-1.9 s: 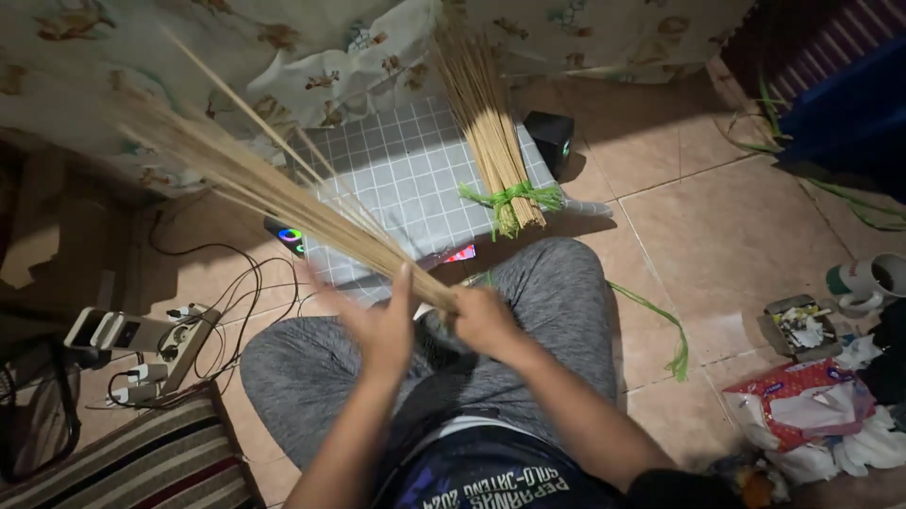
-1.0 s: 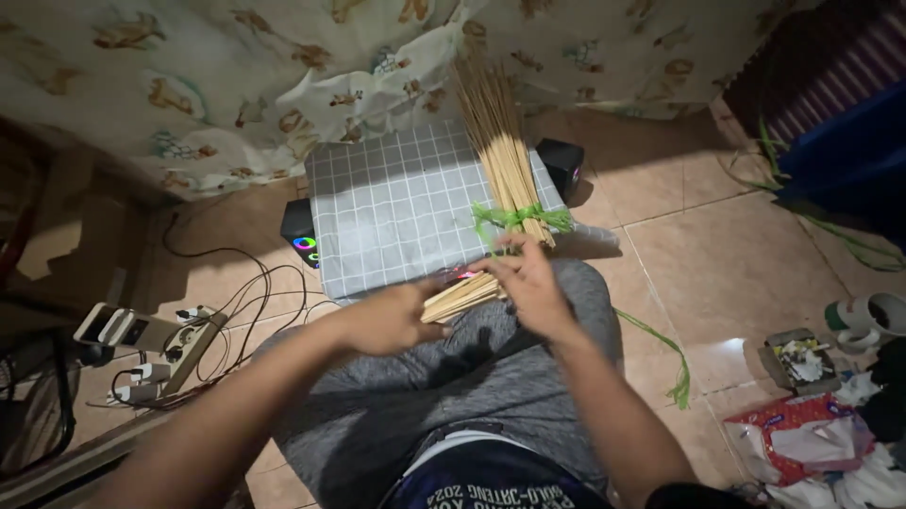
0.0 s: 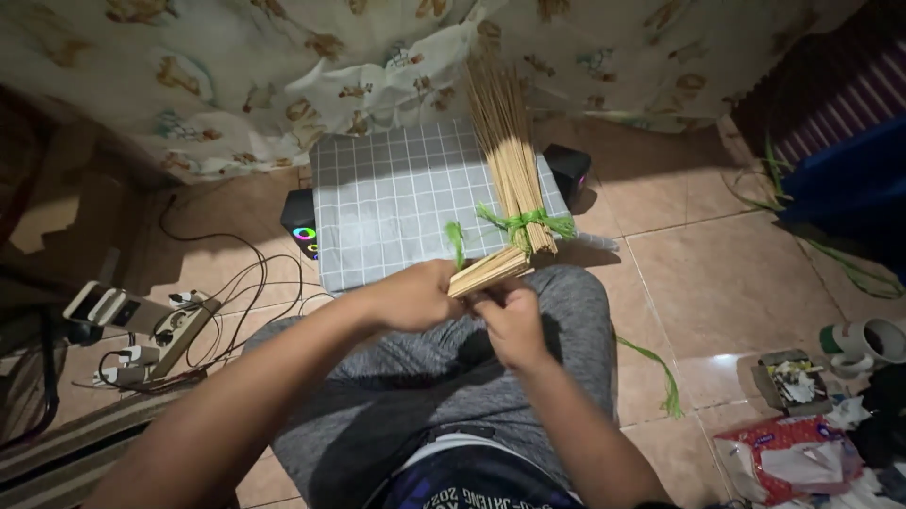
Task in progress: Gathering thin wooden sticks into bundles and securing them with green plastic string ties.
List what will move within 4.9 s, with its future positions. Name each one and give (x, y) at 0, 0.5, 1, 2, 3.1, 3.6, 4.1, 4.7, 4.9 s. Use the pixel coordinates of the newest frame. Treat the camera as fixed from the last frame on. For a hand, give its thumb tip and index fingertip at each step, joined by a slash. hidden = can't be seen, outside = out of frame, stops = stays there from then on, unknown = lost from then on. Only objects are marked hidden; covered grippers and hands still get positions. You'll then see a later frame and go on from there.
bundle of thin wooden sticks: (470, 277) (236, 250) (220, 270) (208, 302) (241, 287) (217, 325) (258, 340) (343, 362) (427, 330)
green plastic string: (457, 252) (465, 286) (444, 285) (423, 302) (473, 307) (439, 273) (437, 254) (434, 246) (461, 245)
left hand: (460, 313)/(468, 308) (431, 266)/(415, 254) (408, 256)/(397, 254) (383, 272)/(382, 282) (440, 311)/(427, 315) (402, 269)/(393, 271) (415, 274)/(406, 256) (446, 255)/(440, 264) (457, 230)/(470, 235)
right hand: (468, 300)/(468, 276) (497, 316)/(495, 316) (469, 333)/(473, 343) (462, 344)/(455, 354) (494, 268)/(480, 270) (488, 346)/(482, 336) (464, 300)/(470, 322) (465, 266)/(458, 280) (481, 238)/(484, 265)

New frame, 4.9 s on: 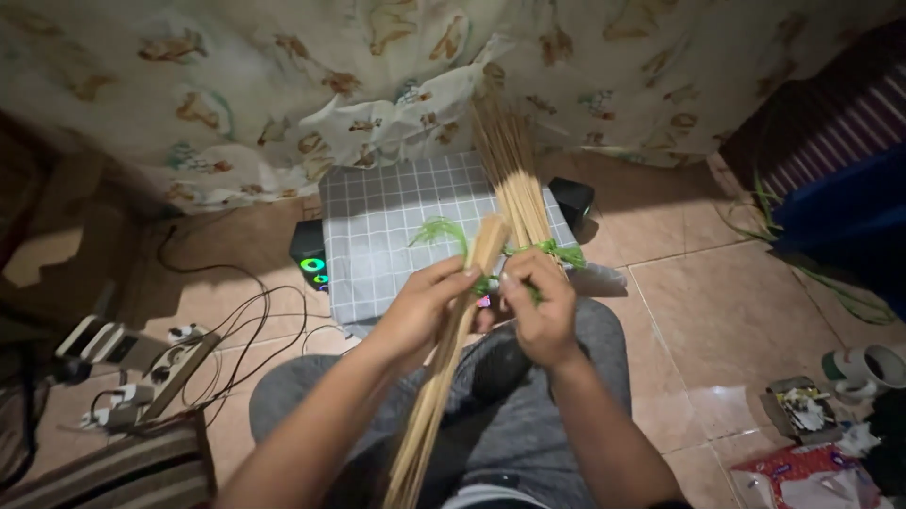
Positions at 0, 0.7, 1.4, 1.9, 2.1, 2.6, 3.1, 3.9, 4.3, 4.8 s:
bundle of thin wooden sticks: (442, 368) (433, 332) (441, 355) (446, 343) (445, 342) (436, 345) (433, 358) (426, 358) (436, 359) (423, 358)
green plastic string: (476, 281) (456, 245) (473, 280) (471, 291) (466, 292) (468, 287) (477, 261) (472, 261) (477, 274) (443, 278)
left hand: (471, 266)/(482, 270) (451, 216)/(454, 236) (480, 262)/(476, 258) (470, 254)/(457, 262) (461, 258)/(455, 279) (457, 255)/(469, 264) (471, 280)/(470, 277) (463, 258)/(464, 256) (462, 276)/(472, 265) (446, 285)/(457, 279)
right hand: (496, 275)/(499, 300) (463, 236)/(460, 254) (463, 270)/(464, 254) (466, 269)/(462, 261) (471, 269)/(466, 268) (462, 277)/(456, 274) (461, 241)/(466, 237) (466, 239)/(461, 230) (501, 263)/(538, 227) (470, 273)/(464, 273)

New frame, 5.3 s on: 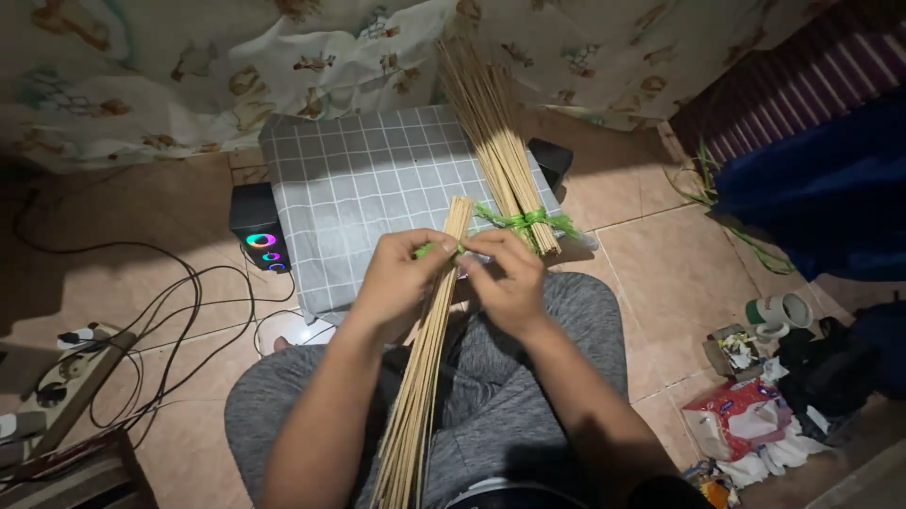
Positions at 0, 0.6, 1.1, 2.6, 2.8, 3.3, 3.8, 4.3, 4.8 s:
bundle of thin wooden sticks: (426, 353) (425, 360) (416, 363) (463, 166) (454, 173) (466, 157) stops
green plastic string: (447, 249) (454, 255) (445, 256) (494, 221) (484, 229) (490, 213) stops
left hand: (451, 247)/(460, 251) (436, 226)/(440, 235) (422, 221)/(421, 235) unknown
right hand: (460, 255)/(462, 247) (474, 250)/(485, 272) (469, 263)/(480, 288) (474, 237)/(465, 218) (473, 250)/(462, 223) (472, 242)/(463, 219) (460, 254)/(452, 232) (449, 263)/(451, 233) (445, 261)/(451, 225)

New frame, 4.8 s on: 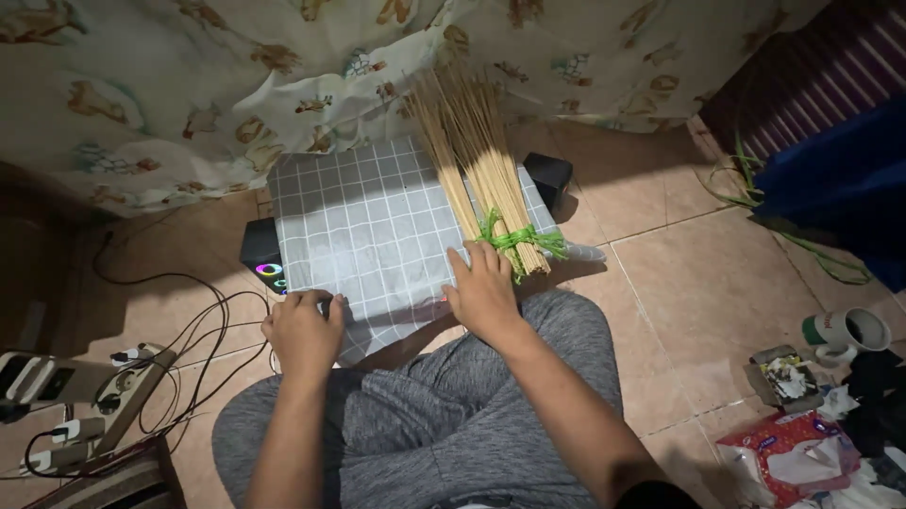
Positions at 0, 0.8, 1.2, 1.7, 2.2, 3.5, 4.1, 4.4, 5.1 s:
bundle of thin wooden sticks: (494, 175) (494, 175) (501, 177) (511, 176) (351, 203) (240, 209) (259, 176) (276, 188) (303, 175)
green plastic string: (524, 236) hidden hidden (539, 286) (444, 319) (414, 257) (407, 289) (420, 283) (409, 316)
left hand: (339, 299)/(330, 301) (352, 293)/(342, 287) (412, 246)/(411, 244) (408, 243)/(408, 236) (389, 225)/(391, 205) (284, 179)/(283, 184) (314, 169)/(271, 177) (326, 173)/(295, 158) (339, 193)/(321, 168)
right hand: (446, 287)/(451, 250) (514, 216)/(514, 210) (507, 225)/(529, 205) (536, 259)/(548, 231) (450, 271)/(429, 264) (430, 283)/(425, 286) (401, 310)/(398, 262) (428, 270)/(424, 280) (421, 376)/(444, 368)

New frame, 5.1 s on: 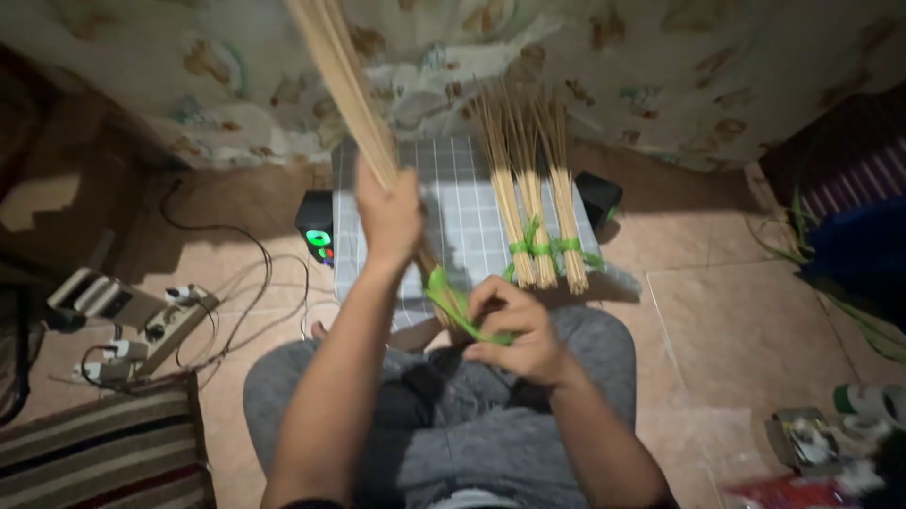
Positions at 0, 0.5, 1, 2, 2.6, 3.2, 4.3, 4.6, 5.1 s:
bundle of thin wooden sticks: (379, 158) (339, 159) (243, 165) (219, 172) (194, 227) (411, 231) (399, 217) (403, 191) (384, 213)
bundle of thin wooden sticks: (562, 198) (562, 198) (562, 198) (562, 198) (562, 198) (562, 198) (562, 198) (570, 183) (591, 198)
green plastic string: (453, 304) (457, 292) (441, 262) (479, 226) (479, 213) (490, 211) stops
green plastic string: (571, 246) (571, 246) (571, 246) (571, 246) (571, 246) (571, 246) (571, 246) (569, 266) (567, 299)
left hand: (409, 180)/(397, 155) (397, 167)/(371, 126) (323, 160)/(306, 148) (286, 145)/(315, 157) (276, 181)/(278, 173) (437, 223)/(428, 227) (397, 237)/(378, 230) (426, 258)/(399, 225) (446, 290)/(418, 244)
right hand: (455, 362)/(476, 360) (474, 271)/(459, 226) (515, 281)/(507, 291) (607, 203)/(602, 200) (478, 217)/(487, 212) (423, 333)/(433, 294) (424, 292)/(426, 264) (568, 223)/(584, 211) (591, 236)/(610, 216)

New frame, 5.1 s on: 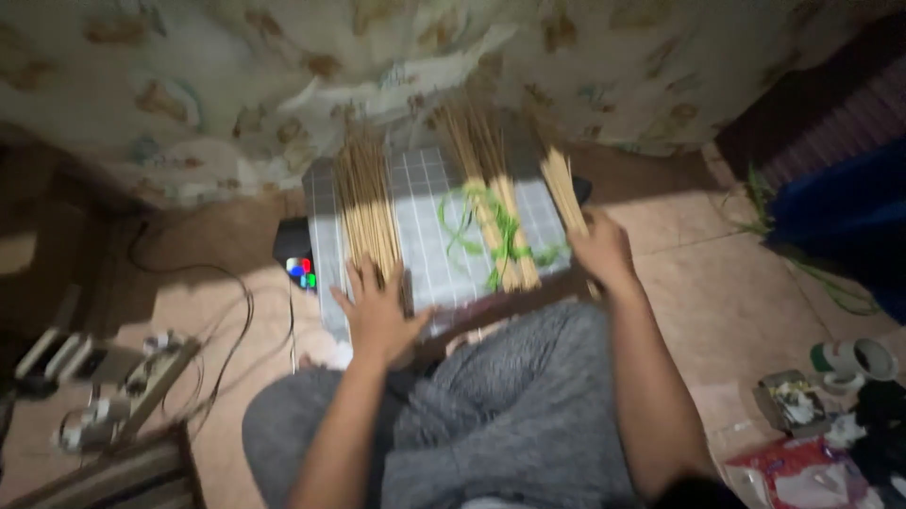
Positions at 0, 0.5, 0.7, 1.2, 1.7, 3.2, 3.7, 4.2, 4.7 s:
bundle of thin wooden sticks: (565, 198) (499, 217) (400, 203) (388, 186) (362, 188) (207, 256) (227, 232) (207, 283) (314, 213)
green plastic string: (556, 299) (559, 334) (513, 314) (461, 310) (465, 284) (453, 216) (410, 228) (430, 232) (439, 243)
left hand: (436, 307)/(401, 264) (457, 278)/(444, 253) (468, 227)/(471, 189) (437, 193)/(442, 175) (406, 173)/(402, 160) (256, 200)/(262, 200) (262, 180)/(277, 183) (218, 239)/(214, 222) (375, 231)/(377, 220)
right hand: (569, 234)/(584, 212) (549, 318)/(558, 267) (517, 279)/(503, 251) (503, 307)/(495, 278) (470, 322)/(466, 335) (645, 228)/(636, 223) (478, 243)/(486, 209) (462, 214)/(470, 207) (441, 314)/(440, 265)

